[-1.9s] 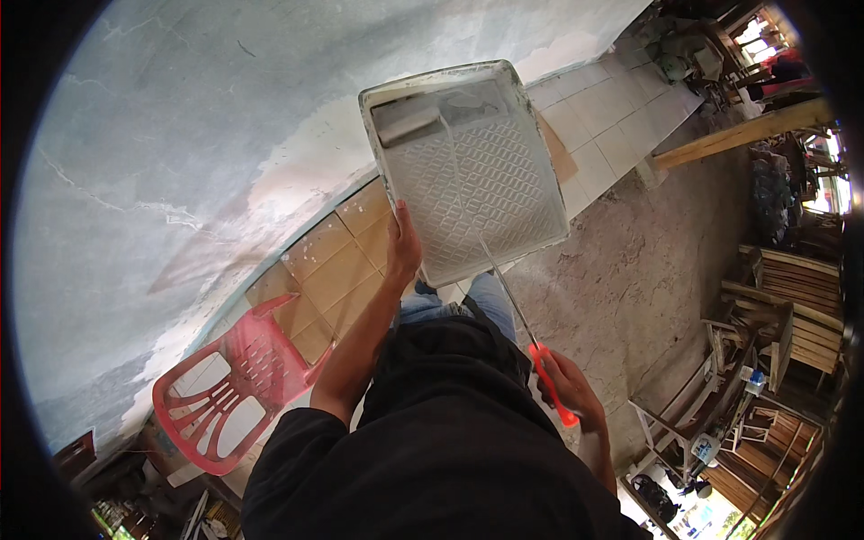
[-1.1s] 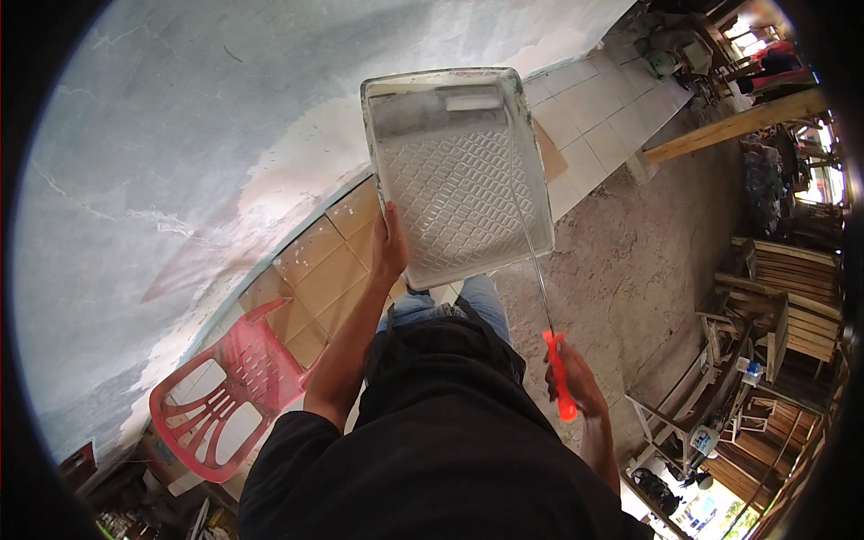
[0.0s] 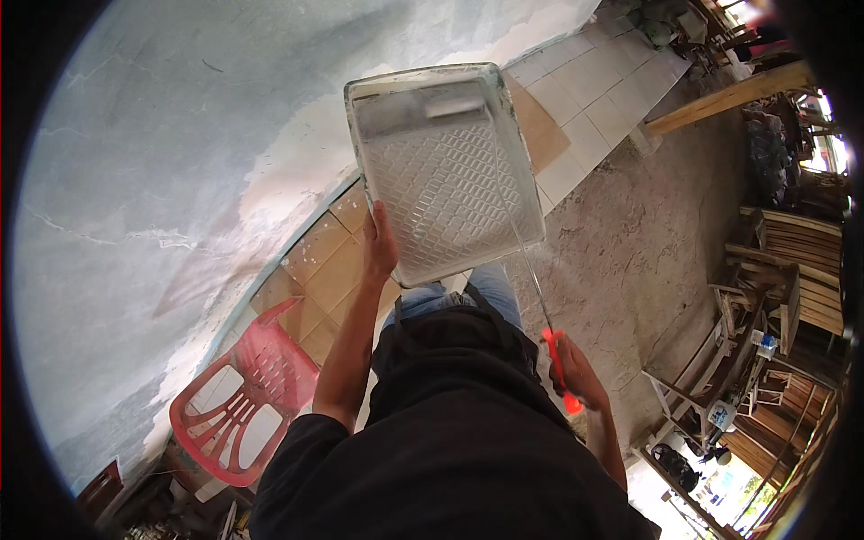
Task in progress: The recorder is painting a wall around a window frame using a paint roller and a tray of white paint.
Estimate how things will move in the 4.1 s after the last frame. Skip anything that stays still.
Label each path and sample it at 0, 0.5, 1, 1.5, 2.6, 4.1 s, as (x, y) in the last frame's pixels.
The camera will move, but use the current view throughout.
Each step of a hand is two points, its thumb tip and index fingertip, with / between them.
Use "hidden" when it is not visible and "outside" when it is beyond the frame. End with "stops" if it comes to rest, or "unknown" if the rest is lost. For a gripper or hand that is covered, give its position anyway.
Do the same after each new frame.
long paint roller with orange handle: (521, 246) (512, 235) (513, 246) (515, 254) (511, 271) (484, 257)
right hand: (560, 331)/(542, 347) (550, 319)/(532, 333) (555, 334)/(538, 350) (557, 341)/(542, 356) (548, 346)/(533, 354) (546, 352)/(535, 367)

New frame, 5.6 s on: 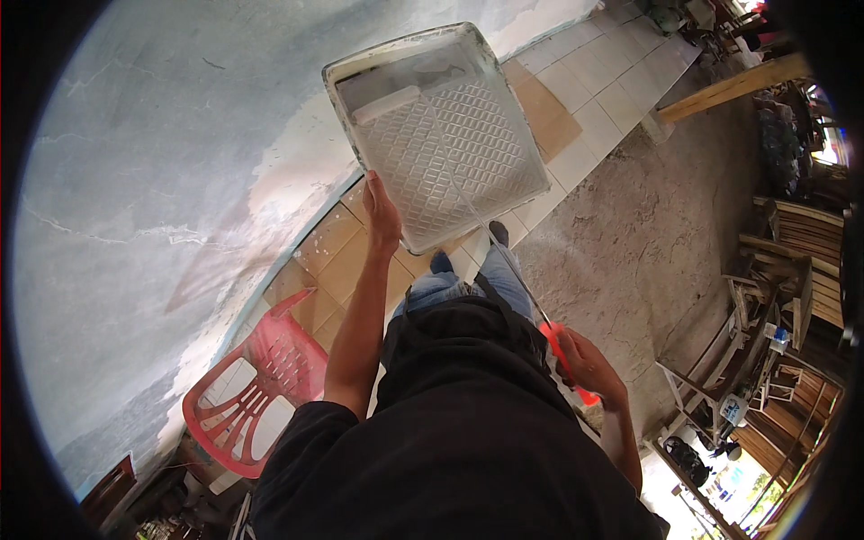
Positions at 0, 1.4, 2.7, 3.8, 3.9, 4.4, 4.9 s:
paint tray: (437, 135) (421, 127) (426, 132) (446, 150) stops
long paint roller with orange handle: (491, 236) (514, 251) (499, 225) (533, 202) (533, 211) (529, 224) (527, 229)
left hand: (370, 172)/(392, 166) (362, 179)/(373, 168) (364, 184)/(382, 171) (389, 205)/(396, 192) (388, 200)/(398, 187) (384, 197)/(407, 191) (382, 194)/(402, 189)
right hand: (560, 333)/(548, 349) (572, 357)/(581, 352) (567, 348)/(575, 354) (556, 304)/(570, 307) (556, 314)/(572, 311) (565, 315)/(561, 328) (568, 318)/(554, 332)

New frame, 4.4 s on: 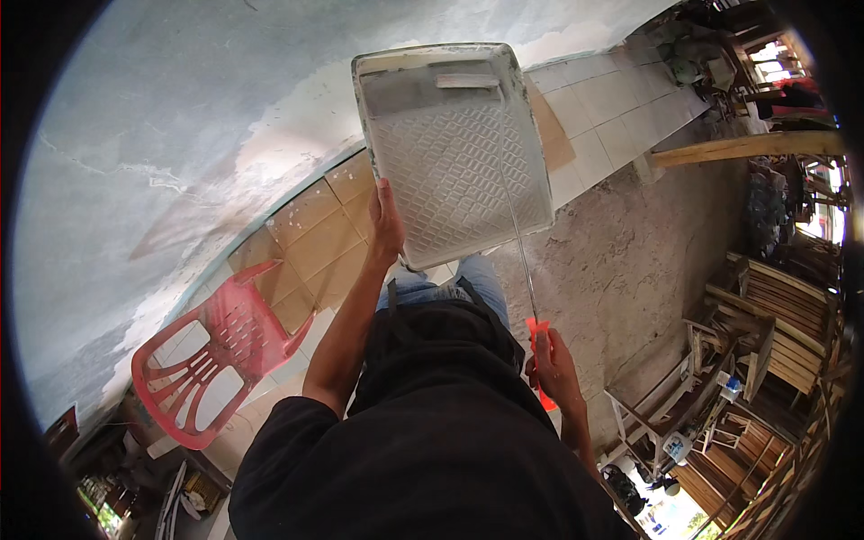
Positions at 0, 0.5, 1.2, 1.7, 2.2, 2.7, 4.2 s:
paint tray: (454, 151) (456, 152) (469, 154) (469, 154) (475, 146) (475, 136) (454, 132)
long paint roller with orange handle: (520, 238) (517, 242) (527, 249) (526, 240) (503, 241) (496, 244) (519, 295)
left hand: (382, 182)/(404, 180) (380, 178)/(399, 178) (395, 174)/(411, 172) (392, 173)/(405, 170) (402, 171)/(417, 173) (397, 165)/(414, 165) (391, 148)/(396, 148)
right hand: (540, 332)/(533, 343) (543, 335)/(525, 346) (551, 331)/(532, 360) (550, 325)/(533, 355) (531, 328)/(521, 352) (526, 342)/(518, 357) (540, 390)/(522, 410)

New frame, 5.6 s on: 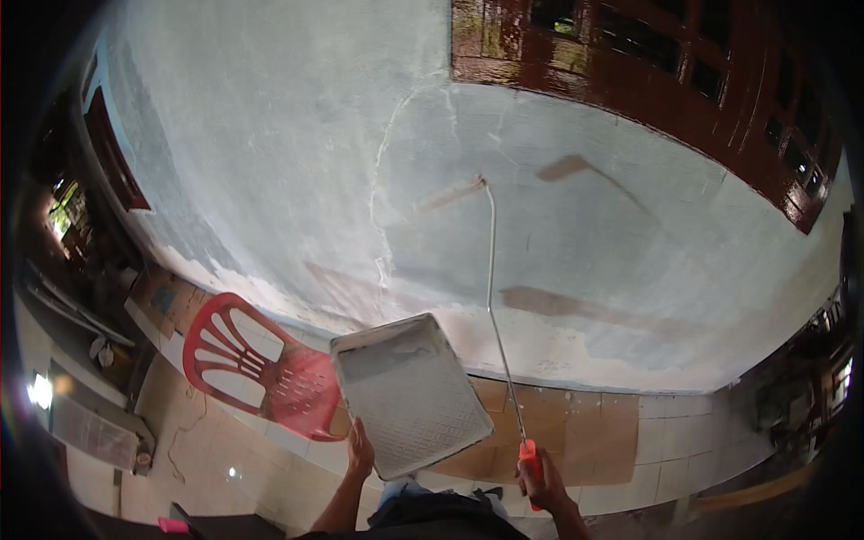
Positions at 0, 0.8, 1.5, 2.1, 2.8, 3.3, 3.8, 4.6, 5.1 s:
paint tray: (409, 394) (313, 389) (300, 394) (305, 382) (308, 381) (316, 381) (317, 379) (314, 373) (318, 378)
long paint roller with orange handle: (491, 317) (472, 264) (445, 316) (449, 310) (463, 293) (478, 326) (486, 332) (533, 265) (517, 323)
left hand: (355, 421)/(367, 416) (264, 413)/(278, 411) (252, 413)/(264, 413) (254, 404)/(266, 400) (256, 399)/(270, 395) (262, 397)/(274, 395) stops
right hand: (522, 464)/(522, 462) (441, 374)/(434, 379) (412, 407)/(410, 405) (413, 408)/(407, 409) (425, 396)/(421, 394) (440, 421)/(432, 426) (450, 425)/(442, 429) (492, 376)/(478, 383) (480, 420)/(473, 427)

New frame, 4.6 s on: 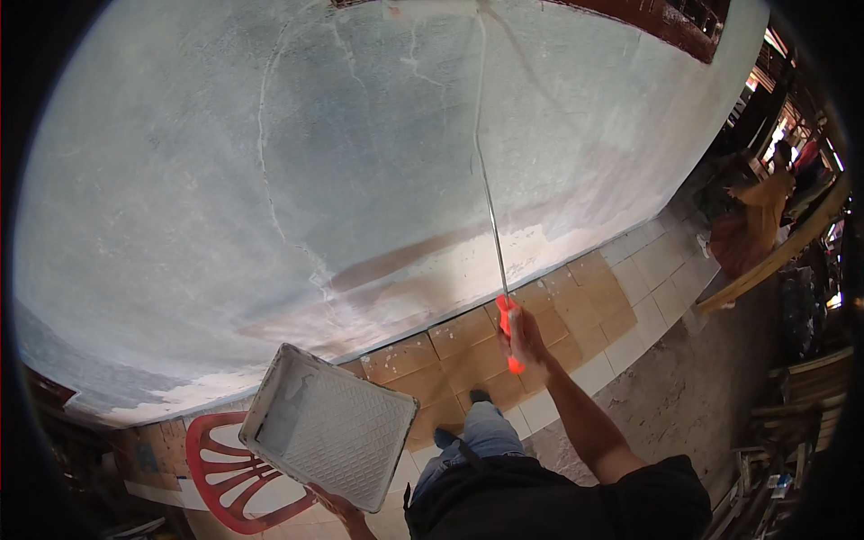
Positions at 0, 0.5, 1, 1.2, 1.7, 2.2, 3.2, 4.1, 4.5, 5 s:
paint tray: (331, 427) (339, 428) (347, 435) (355, 437) (366, 447) (365, 440) (379, 424) (354, 427) (339, 417) (344, 424)
long paint roller with orange handle: (486, 186) (496, 251) (487, 293) (488, 267) (488, 290) (475, 257) (480, 260) (486, 291) (525, 194) (524, 236)
left hand: (308, 487)/(311, 473) (314, 487)/(316, 469) (323, 495)/(323, 479) (331, 500)/(329, 483) (349, 515)/(348, 498) (346, 510)/(344, 493) (357, 499)/(354, 480) (323, 492)/(323, 474) (308, 478)/(310, 459) (312, 490)/(313, 468)
right hand: (512, 315)/(499, 330) (525, 362)/(518, 371) (522, 380)/(520, 392) (526, 363)/(521, 373) (523, 374)/(520, 381) (514, 357)/(508, 358) (517, 352)/(513, 358) (519, 386)/(511, 400) (549, 314)/(533, 329) (549, 341)/(534, 352)

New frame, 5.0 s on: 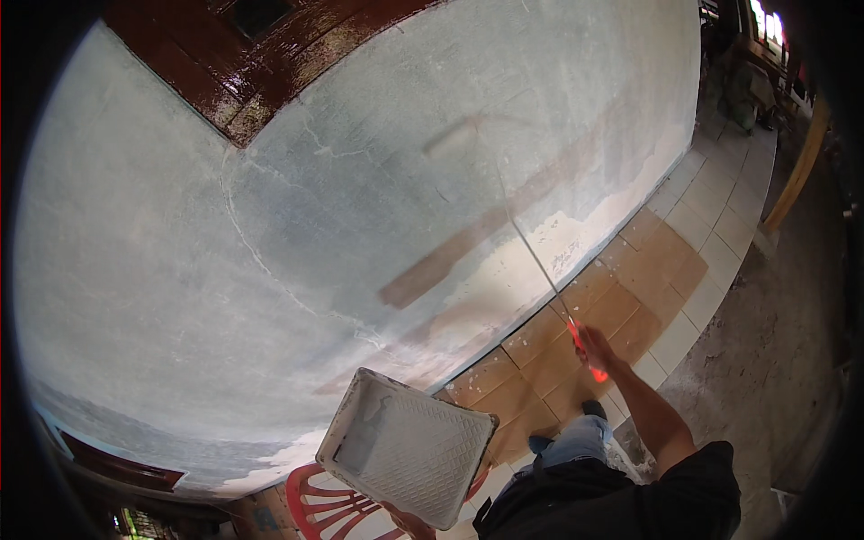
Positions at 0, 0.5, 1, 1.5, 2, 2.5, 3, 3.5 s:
paint tray: (408, 445) (411, 462) (416, 445) (445, 455) (441, 458) (440, 451) (439, 438) (436, 436)
long paint roller with orange handle: (518, 232) (532, 263) (473, 200) (488, 208) (522, 237) (539, 237) (525, 184) (532, 177)
left hand: (380, 505)/(387, 488) (392, 521)/(396, 503) (400, 508)/(407, 487) (430, 519)/(431, 496) (432, 522)/(432, 498) (430, 518)/(429, 494) (426, 507)/(424, 486) (423, 501)/(425, 482)
right hand: (577, 325)/(569, 339) (582, 339)/(576, 348) (567, 287)/(566, 292) (554, 295)/(553, 307) (579, 315)/(576, 328) (591, 310)/(589, 323) (588, 265)/(588, 280) (586, 252)/(586, 273)

